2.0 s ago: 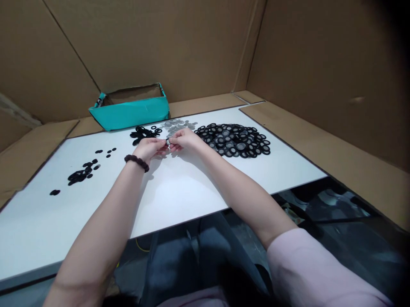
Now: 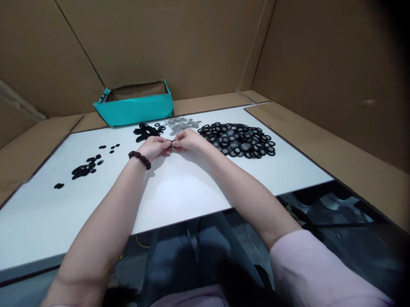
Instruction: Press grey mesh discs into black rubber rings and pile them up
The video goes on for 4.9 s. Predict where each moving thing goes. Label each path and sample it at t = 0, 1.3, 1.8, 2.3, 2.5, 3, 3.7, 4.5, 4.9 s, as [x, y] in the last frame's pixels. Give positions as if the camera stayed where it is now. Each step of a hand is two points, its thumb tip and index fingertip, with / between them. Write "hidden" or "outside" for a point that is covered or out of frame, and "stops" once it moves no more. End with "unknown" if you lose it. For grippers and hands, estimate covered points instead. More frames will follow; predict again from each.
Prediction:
black rubber ring with grey mesh disc: [172, 143] [172, 139] [173, 138] [173, 137] [173, 136] [173, 134] stops
left hand: [175, 143]/[173, 145] [171, 138]/[172, 140] [171, 136]/[173, 136] [169, 135]/[171, 136] [170, 137]/[173, 134] [170, 134]/[171, 131] [170, 135]/[170, 136] [171, 132]/[174, 130] [170, 134]/[170, 135]
right hand: [172, 144]/[175, 146] [173, 138]/[175, 142] [172, 139]/[173, 140] [172, 136]/[174, 139] stops

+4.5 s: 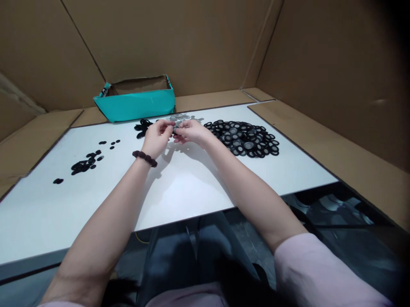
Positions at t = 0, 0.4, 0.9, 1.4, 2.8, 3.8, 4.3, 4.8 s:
black rubber ring with grey mesh disc: [175, 130] [174, 129] [176, 132] [177, 131] [177, 137] [177, 138] [178, 137] [213, 117]
left hand: [173, 129]/[176, 127] [172, 131]/[172, 132] [173, 132]/[173, 134] [177, 137]/[173, 127] [179, 142]/[181, 134] [181, 143]/[181, 137] [172, 141]/[183, 134] [140, 139]/[141, 134]
right hand: [174, 131]/[177, 132] [172, 132]/[175, 133] [174, 134]/[178, 135] [173, 132]/[176, 132] [175, 140]/[180, 136] [176, 142]/[180, 138] [178, 140]/[181, 139] [215, 117]/[210, 119]

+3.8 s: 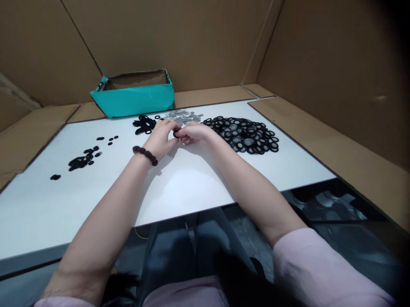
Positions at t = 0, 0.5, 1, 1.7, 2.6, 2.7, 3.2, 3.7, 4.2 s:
black rubber ring with grey mesh disc: [176, 134] [177, 134] [212, 113] hidden hidden hidden hidden hidden hidden
black rubber ring: hidden hidden [156, 137] [165, 128] [159, 127] [160, 128] [168, 132] [172, 134] [171, 137]
grey mesh disc: hidden hidden hidden hidden [188, 109] [174, 122] [169, 130] [172, 133] [171, 137]
left hand: [180, 139]/[180, 133] [171, 137]/[182, 130] [138, 135]/[139, 130] [164, 129]/[168, 123] [160, 128]/[161, 123] [161, 128]/[162, 123] [167, 129]/[169, 127] [169, 131]/[173, 130] [170, 134]/[170, 138]
right hand: [175, 138]/[179, 134] [177, 136]/[180, 135] [215, 113]/[210, 115] [189, 123]/[188, 126] [187, 111]/[183, 113] [177, 121]/[175, 123] [171, 131]/[171, 130] [171, 138]/[174, 137] [169, 140]/[174, 140]

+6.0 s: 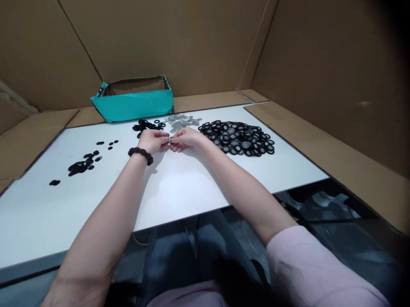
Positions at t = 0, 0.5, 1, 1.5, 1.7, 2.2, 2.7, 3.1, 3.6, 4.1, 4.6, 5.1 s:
black rubber ring: [170, 140] [169, 138] [170, 132] [171, 136] [169, 135] [168, 133] [169, 135] [168, 137] [171, 135] [169, 135] [170, 134] [171, 130]
grey mesh disc: [170, 140] [169, 138] [170, 132] [171, 136] [169, 135] [168, 133] [169, 135] [168, 137] [171, 135] [169, 135] [170, 134] [171, 130]
left hand: [171, 140]/[171, 138] [168, 136]/[167, 137] [168, 132]/[169, 133] [171, 136]/[170, 137] [169, 135]/[168, 137] [166, 130]/[170, 129] [168, 134]/[168, 135] [165, 133]/[169, 133] [169, 134]/[170, 135] [170, 134]/[170, 133] [169, 135]/[169, 135] [168, 130]/[169, 130]
right hand: [168, 143]/[171, 143] [169, 138]/[171, 139] [171, 131]/[172, 134] [170, 140]/[174, 142] [170, 134]/[172, 137] stops

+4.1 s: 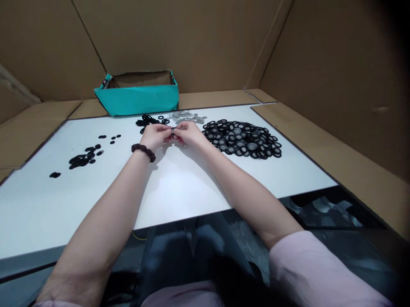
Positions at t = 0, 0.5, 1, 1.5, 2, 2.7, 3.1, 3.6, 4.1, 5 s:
left hand: [174, 131]/[174, 130] [173, 132]/[173, 132] [173, 127]/[174, 127] [173, 129]/[173, 129] [172, 127]/[174, 127] [173, 129]/[172, 129] [176, 129]/[171, 115] [176, 133]/[175, 124] [180, 138]/[176, 128] [178, 141]/[177, 133]

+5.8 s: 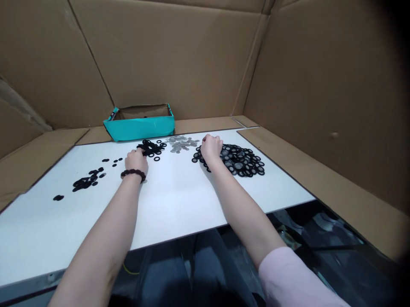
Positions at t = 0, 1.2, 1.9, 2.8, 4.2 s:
black rubber ring: [156, 159] [162, 152] [165, 151] [170, 154] [170, 156]
grey mesh disc: hidden hidden [180, 141] [172, 153] [171, 156]
left hand: [149, 154]/[146, 154] [160, 153]/[165, 149] [163, 151]/[165, 147] [170, 151]/[172, 151] [170, 155]/[171, 158]
right hand: [206, 141]/[203, 142] [184, 144]/[182, 147] [181, 142]/[179, 144] [171, 156]/[172, 158] [171, 155]/[172, 157]

